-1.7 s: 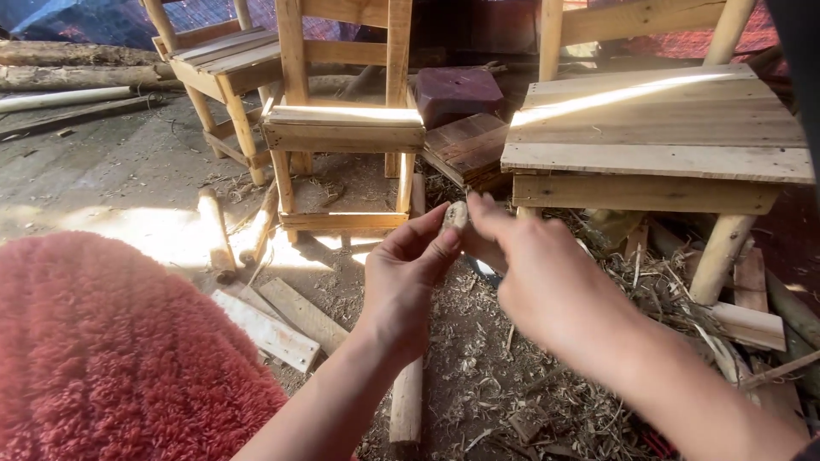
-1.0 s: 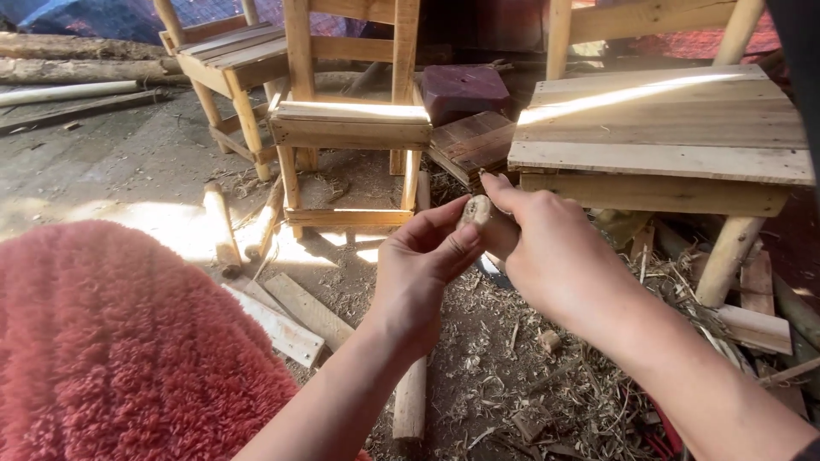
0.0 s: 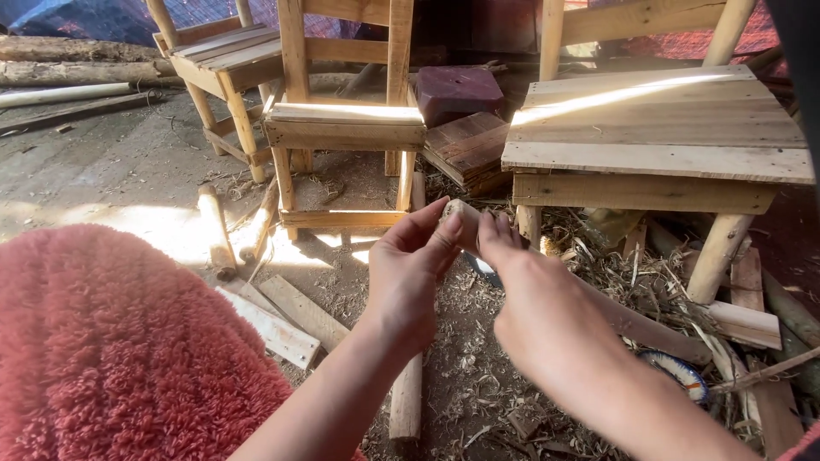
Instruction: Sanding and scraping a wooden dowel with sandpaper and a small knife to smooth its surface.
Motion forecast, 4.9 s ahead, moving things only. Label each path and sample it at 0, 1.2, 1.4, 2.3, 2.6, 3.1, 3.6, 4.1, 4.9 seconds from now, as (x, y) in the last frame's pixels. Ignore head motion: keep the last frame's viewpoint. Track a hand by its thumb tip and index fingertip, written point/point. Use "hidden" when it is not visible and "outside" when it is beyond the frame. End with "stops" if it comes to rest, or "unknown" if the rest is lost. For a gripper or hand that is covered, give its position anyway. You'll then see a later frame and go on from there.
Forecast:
left hand: (454, 223)/(452, 205) (462, 220)/(460, 200) (464, 221)/(462, 200) (452, 216)/(452, 194) (464, 216)/(460, 199) (455, 222)/(446, 189) (462, 226)/(449, 186) (461, 214)/(455, 195) (462, 220)/(452, 180)
right hand: (529, 298)/(486, 217) (518, 274)/(480, 185) (532, 291)/(500, 201) (523, 283)/(506, 207) (538, 284)/(517, 213) (527, 271)/(496, 192) (525, 286)/(487, 202) (519, 260)/(494, 192) (523, 277)/(477, 190)

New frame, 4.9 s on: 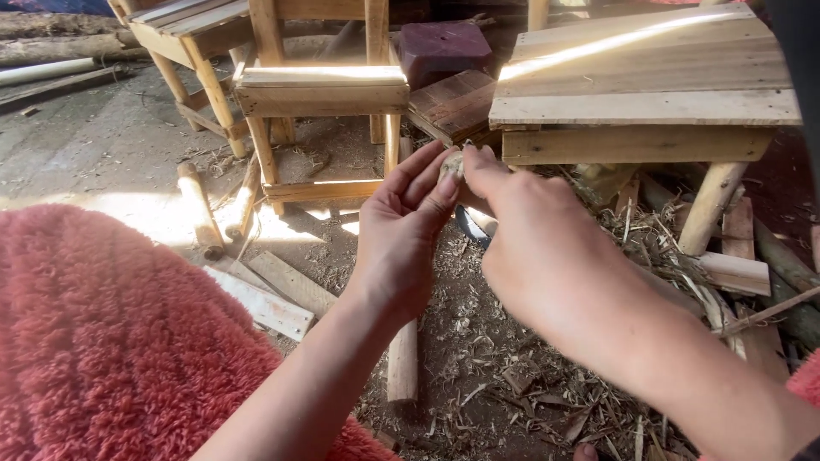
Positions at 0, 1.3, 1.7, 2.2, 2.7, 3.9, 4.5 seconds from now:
small piece of brown sandpaper: (471, 147) hidden hidden hidden hidden (504, 153) (520, 157)
left hand: (449, 184)/(439, 144) (459, 184)/(463, 167) (463, 179)/(457, 166) (459, 188)/(461, 156) (470, 191)/(468, 146) (468, 194)/(466, 170) (460, 196)/(460, 151)
right hand: (515, 240)/(464, 151) (539, 245)/(501, 153) (551, 257)/(517, 192) (568, 256)/(543, 189) (580, 257)/(557, 188) (530, 217)/(506, 148) (540, 226)/(516, 159)

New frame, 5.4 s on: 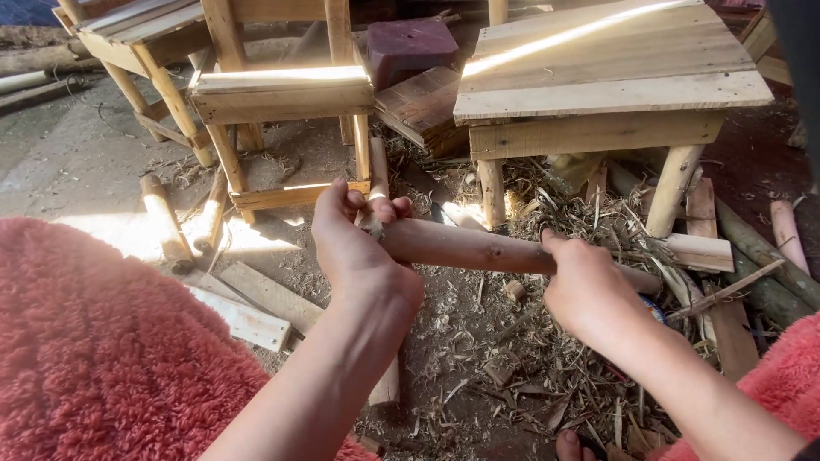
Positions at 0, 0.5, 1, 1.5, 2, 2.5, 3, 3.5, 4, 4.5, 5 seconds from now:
long peeled wooden dowel: (500, 254) (509, 260) (504, 264) (508, 261) (467, 232) (488, 256) (325, 186) (350, 246) (348, 249) (342, 245) (345, 243)
small piece of brown sandpaper: (547, 239) (506, 234) (533, 235) (520, 232) (601, 247) (558, 281) (570, 258) (460, 257) (462, 251) (464, 249) (442, 249)
left hand: (329, 181)/(352, 204) (352, 195)/(363, 220) (364, 190)/(376, 223) (366, 187)/(383, 212) (237, 180)/(273, 174) (419, 219)/(406, 251) (216, 83)/(230, 101) (313, 192)/(325, 209) (327, 197)/(334, 214) (331, 198)/(338, 212) (323, 196)/(325, 208)
right hand: (570, 281)/(546, 242) (540, 298)/(500, 229) (572, 299)/(532, 231) (554, 295)/(504, 234) (599, 267)/(597, 261) (554, 299)/(552, 261) (562, 279)/(562, 242) (456, 275)/(455, 267) (463, 272)/(455, 256) (473, 270)/(460, 254) (462, 282)/(443, 245)

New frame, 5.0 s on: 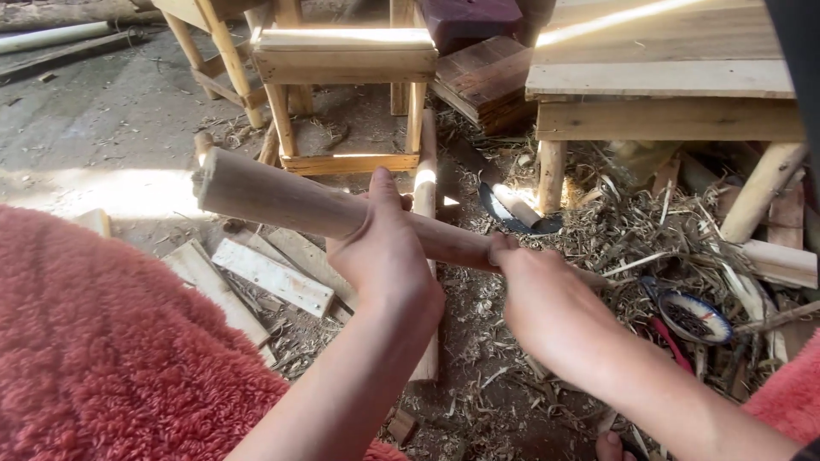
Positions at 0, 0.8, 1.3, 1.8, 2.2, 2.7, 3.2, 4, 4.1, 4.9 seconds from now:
long peeled wooden dowel: (397, 230) (405, 231) (401, 230) (400, 206) (405, 208) (419, 215) (420, 206) (417, 183) (422, 186) (413, 213)
small piece of brown sandpaper: (500, 245) (504, 235) (557, 245) (505, 234) (463, 212) (512, 225) (505, 212) (478, 191) (494, 198) (469, 201)
left hand: (379, 177)/(379, 191) (373, 175)/(358, 198) (360, 177)/(342, 199) (413, 151)/(394, 165) (413, 165)/(413, 173) (441, 171)/(433, 183) (440, 203)/(408, 149) (450, 208)/(425, 140) (456, 215)/(430, 133) (331, 111)/(326, 131)
right hand: (521, 285)/(500, 240) (532, 282)/(501, 241) (569, 276)/(549, 236) (523, 267)/(498, 227) (507, 256)/(468, 201) (524, 251)/(499, 227) (527, 251)/(497, 208) (506, 236)/(464, 184) (507, 233)/(475, 188) (498, 250)/(466, 195)

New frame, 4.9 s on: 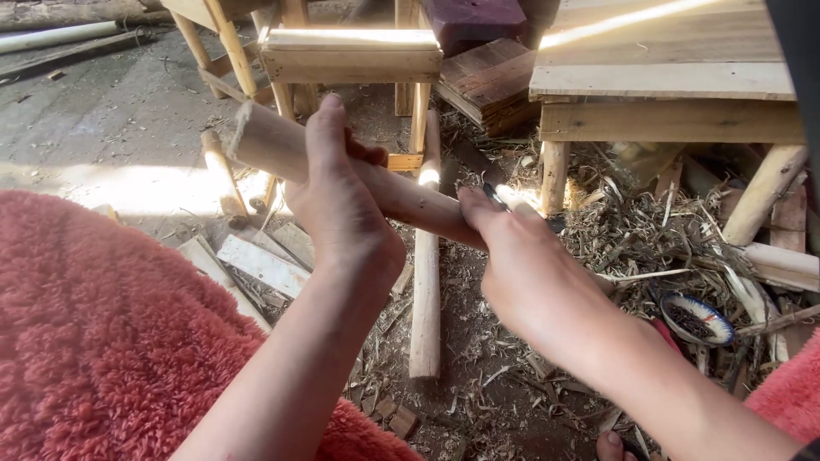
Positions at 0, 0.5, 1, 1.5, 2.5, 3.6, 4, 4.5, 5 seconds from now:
long peeled wooden dowel: (416, 206) (417, 204) (407, 210) (412, 198) (420, 191) (419, 177) (428, 193) (431, 172) (431, 154)
small piece of brown sandpaper: (471, 196) (452, 192) (497, 222) (430, 197) (423, 161) (413, 137) (524, 195) (510, 197) (567, 231)
left hand: (338, 105)/(333, 126) (344, 115)/(339, 125) (352, 127)/(344, 153) (364, 132)/(346, 153) (379, 117)/(369, 139) (361, 104)/(382, 123) (372, 124)/(369, 134) (438, 131)/(402, 122) (469, 174)/(432, 121)
right hand: (500, 243)/(468, 190) (487, 247)/(455, 192) (514, 247)/(489, 215) (487, 258)/(445, 174) (452, 185)/(435, 183) (434, 172)/(426, 158) (525, 222)/(521, 191) (521, 240)/(503, 182) (574, 263)/(573, 224)

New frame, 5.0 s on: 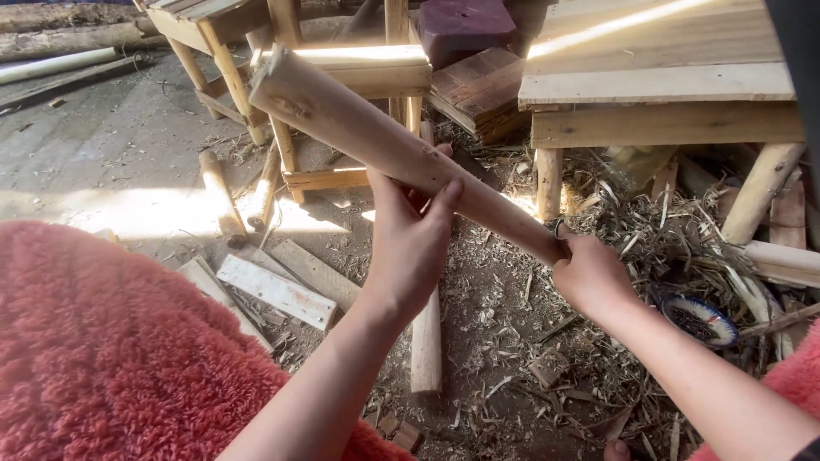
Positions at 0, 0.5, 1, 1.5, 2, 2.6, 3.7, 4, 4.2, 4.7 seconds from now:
long peeled wooden dowel: (423, 169) (323, 160) (322, 155) (334, 184) (308, 202) (293, 189) (377, 156) (360, 168) (339, 170) (347, 164)
small piece of brown sandpaper: (561, 238) (463, 253) (451, 223) (500, 262) (451, 247) (437, 224) (501, 238) (494, 243) (477, 241) (479, 236)
left hand: (460, 187)/(423, 137) (377, 136)/(326, 123) (385, 173)/(341, 154) (400, 168)/(397, 172) (363, 178)/(354, 194) (376, 180)/(333, 190) (447, 165)/(429, 165) (430, 181)/(429, 181) (415, 178)/(404, 174) (423, 181)/(417, 176)
right hand: (570, 270)/(567, 231) (458, 271)/(448, 227) (484, 276)/(455, 207) (503, 281)/(488, 250) (475, 269)/(457, 233) (438, 229)/(453, 224) (484, 250)/(485, 264) (474, 255)/(486, 287) (478, 256)/(472, 261) (470, 248)/(480, 287)

